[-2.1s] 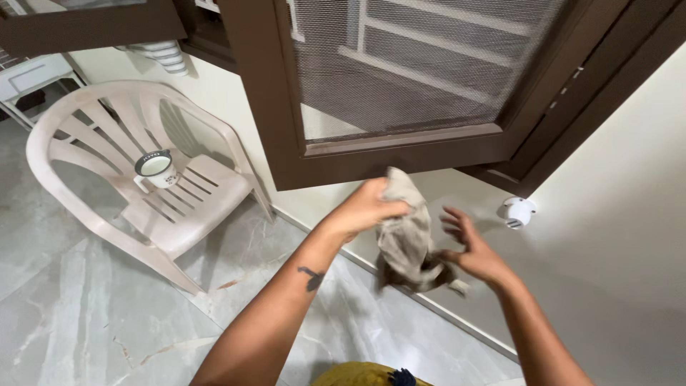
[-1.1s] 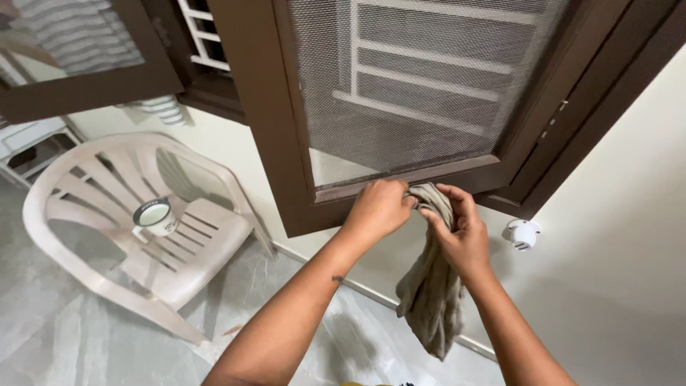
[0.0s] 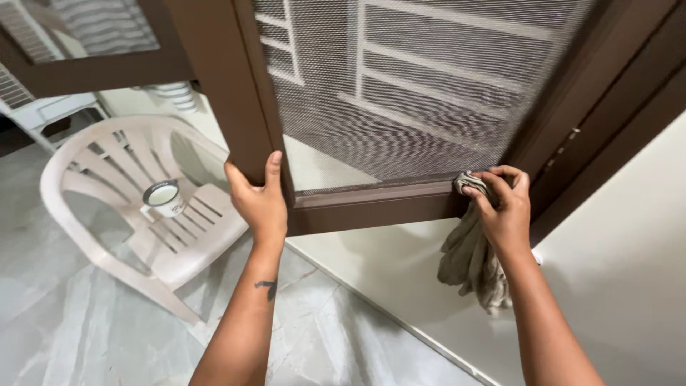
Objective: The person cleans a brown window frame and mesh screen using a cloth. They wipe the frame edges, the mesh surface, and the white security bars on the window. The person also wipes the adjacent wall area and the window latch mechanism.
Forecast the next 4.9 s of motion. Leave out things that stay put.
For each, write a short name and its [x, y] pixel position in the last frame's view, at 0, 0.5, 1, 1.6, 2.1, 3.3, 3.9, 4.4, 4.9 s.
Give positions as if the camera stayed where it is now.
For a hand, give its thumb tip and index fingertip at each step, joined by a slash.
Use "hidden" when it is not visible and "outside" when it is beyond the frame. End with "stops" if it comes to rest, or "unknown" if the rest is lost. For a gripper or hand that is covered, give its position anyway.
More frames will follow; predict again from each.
grey-beige cleaning cloth: [472, 255] [328, 274] [326, 286] [319, 288] [347, 283] [435, 269] [297, 259] [402, 258] [438, 286]
brown-framed mesh window shutter: [386, 102] [403, 103] [399, 108] [399, 105] [400, 99] [406, 96] [404, 103] [405, 104] [387, 110]
left hand: [278, 154]/[244, 148] [293, 168]/[247, 153] [294, 169]/[247, 157] [295, 175]/[241, 159] [293, 174]/[238, 159] [294, 167]/[242, 153] [290, 165]/[245, 153] [293, 165]/[241, 154] [294, 168]/[240, 163]
right hand: [471, 187]/[481, 174] [308, 209]/[312, 192] [317, 219]/[307, 199] [301, 228]/[307, 197] [328, 223]/[318, 203] [447, 190]/[445, 176] [310, 205]/[298, 188] [436, 195]/[424, 176] [432, 201]/[423, 178]

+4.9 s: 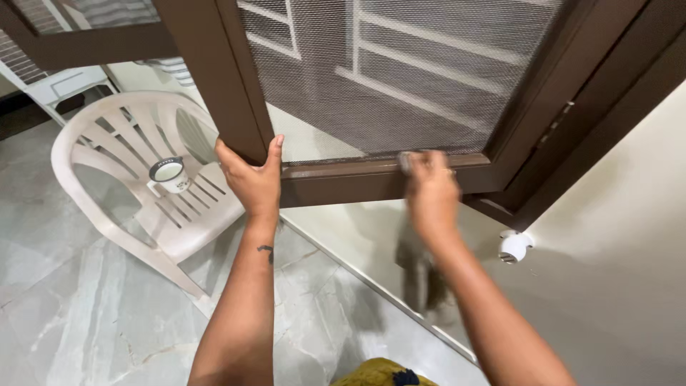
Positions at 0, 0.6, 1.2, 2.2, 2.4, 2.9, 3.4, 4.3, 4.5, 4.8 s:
grey-beige cleaning cloth: [420, 263] [456, 236] [436, 250] [439, 243] [438, 240] [466, 249] [487, 187] [468, 209] [457, 229] [458, 237]
brown-framed mesh window shutter: [381, 86] [382, 77] [371, 80] [364, 80] [362, 80] [365, 81] [368, 75] [366, 67] stops
left hand: [282, 140]/[228, 133] [389, 185]/[395, 157] [402, 178]/[402, 160] stops
right hand: [419, 178]/[410, 154] [483, 175]/[489, 153] [492, 173]/[490, 156] [489, 178]/[486, 156] [485, 167]/[488, 154] [487, 174]/[492, 153] [604, 85]/[629, 29] [517, 135]/[574, 127] [490, 165]/[535, 164] [484, 187]/[504, 181]

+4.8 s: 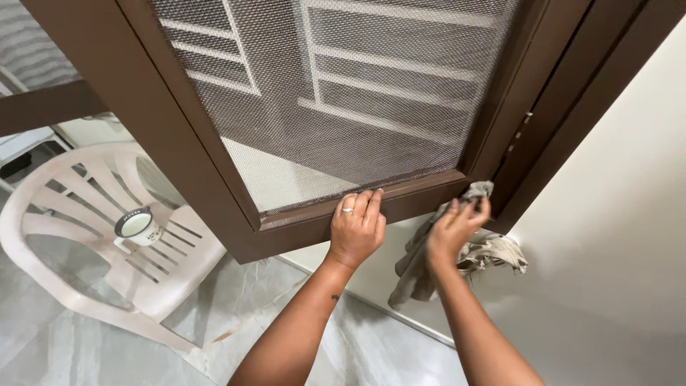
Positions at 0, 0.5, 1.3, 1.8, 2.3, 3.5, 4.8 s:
grey-beige cleaning cloth: [445, 252] [618, 171] [481, 253] [543, 160] [670, 2] [569, 39] outside
brown-framed mesh window shutter: [327, 109] [315, 100] [305, 53] outside outside stops
left hand: [378, 210]/[379, 189] [377, 209]/[379, 189] [376, 216]/[378, 194] [495, 158]/[515, 124] outside [579, 61]/[584, 9] unknown
right hand: [461, 199]/[478, 190] [587, 16]/outside [477, 229]/[492, 205] [573, 67]/[601, 18] outside outside unknown

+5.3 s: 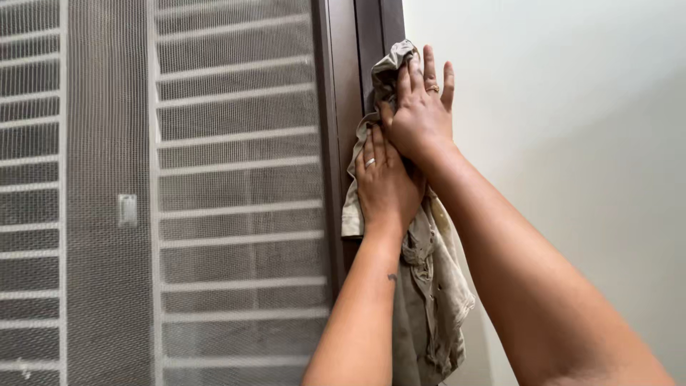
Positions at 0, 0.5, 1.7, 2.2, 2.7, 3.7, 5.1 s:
grey-beige cleaning cloth: [418, 236] outside [372, 380] [364, 229] [359, 226] outside outside
brown-framed mesh window shutter: [171, 204] [171, 204] [171, 204] [171, 204] [171, 204] [171, 204] outside
left hand: [423, 154]/[381, 124] [442, 348]/[401, 307] [391, 316]/[354, 276] [381, 140]/[333, 88] [372, 121]/[324, 68] outside/[350, 344] outside
right hand: [383, 103]/[409, 60] [404, 281]/[428, 239] [347, 265]/[356, 212] [333, 93]/[339, 86] [332, 89]/[327, 65] [353, 353]/[342, 302] outside

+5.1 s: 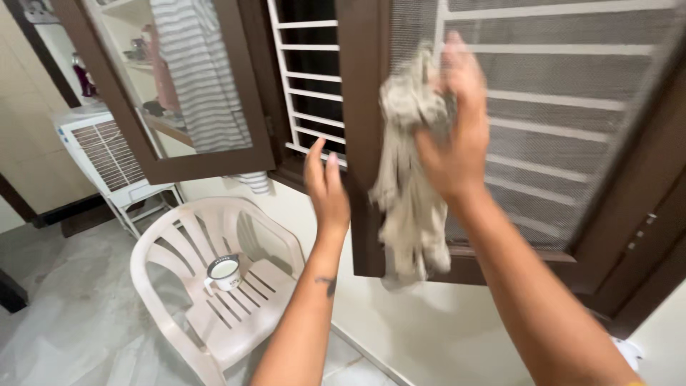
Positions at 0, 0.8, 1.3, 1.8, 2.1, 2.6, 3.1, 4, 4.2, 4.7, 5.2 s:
grey-beige cleaning cloth: [411, 172] [394, 296] [406, 298] [409, 299] [453, 331] [407, 305] [421, 325] [403, 321] [414, 323] [394, 312] [401, 322]
brown-framed mesh window shutter: [504, 134] [490, 161] [490, 173] [494, 173] [492, 175] [490, 174] [492, 178] [489, 175] stops
left hand: [334, 160]/[326, 142] [333, 142]/[358, 138] [360, 227]/[364, 225] [370, 234]/[362, 236] stops
right hand: [419, 126]/[437, 86] [385, 286]/[364, 267] [424, 270]/[416, 243] [427, 259]/[421, 245] [425, 259]/[436, 245] [403, 267]/[399, 246] [402, 259]/[398, 247] [413, 258]/[408, 243] [400, 254]/[394, 243] [398, 254]/[391, 243] [408, 261]/[404, 243]

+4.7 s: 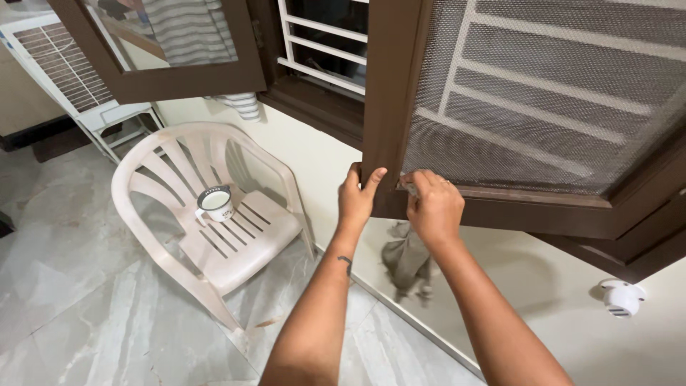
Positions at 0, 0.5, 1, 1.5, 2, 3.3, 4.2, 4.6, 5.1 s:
grey-beige cleaning cloth: [407, 255] [414, 265] [411, 269] [472, 258] [435, 257] [541, 256] [560, 263] [535, 251] [567, 262]
brown-framed mesh window shutter: [531, 107] [530, 104] [526, 109] [531, 104] [529, 109] [514, 86] [516, 78] stops
left hand: [384, 169]/[371, 169] [386, 171]/[373, 170] [386, 167]/[373, 168] [387, 167]/[374, 168] [379, 170]/[371, 168] [581, 197]/[580, 182] [609, 206]/[609, 190] [594, 201]/[597, 201] [601, 198]/[606, 190]
right hand: [415, 194]/[408, 181] [425, 201]/[423, 181] [415, 192]/[410, 179] [433, 200]/[426, 183] [494, 202]/[486, 192] [594, 218]/[588, 197] [650, 152]/outside stops

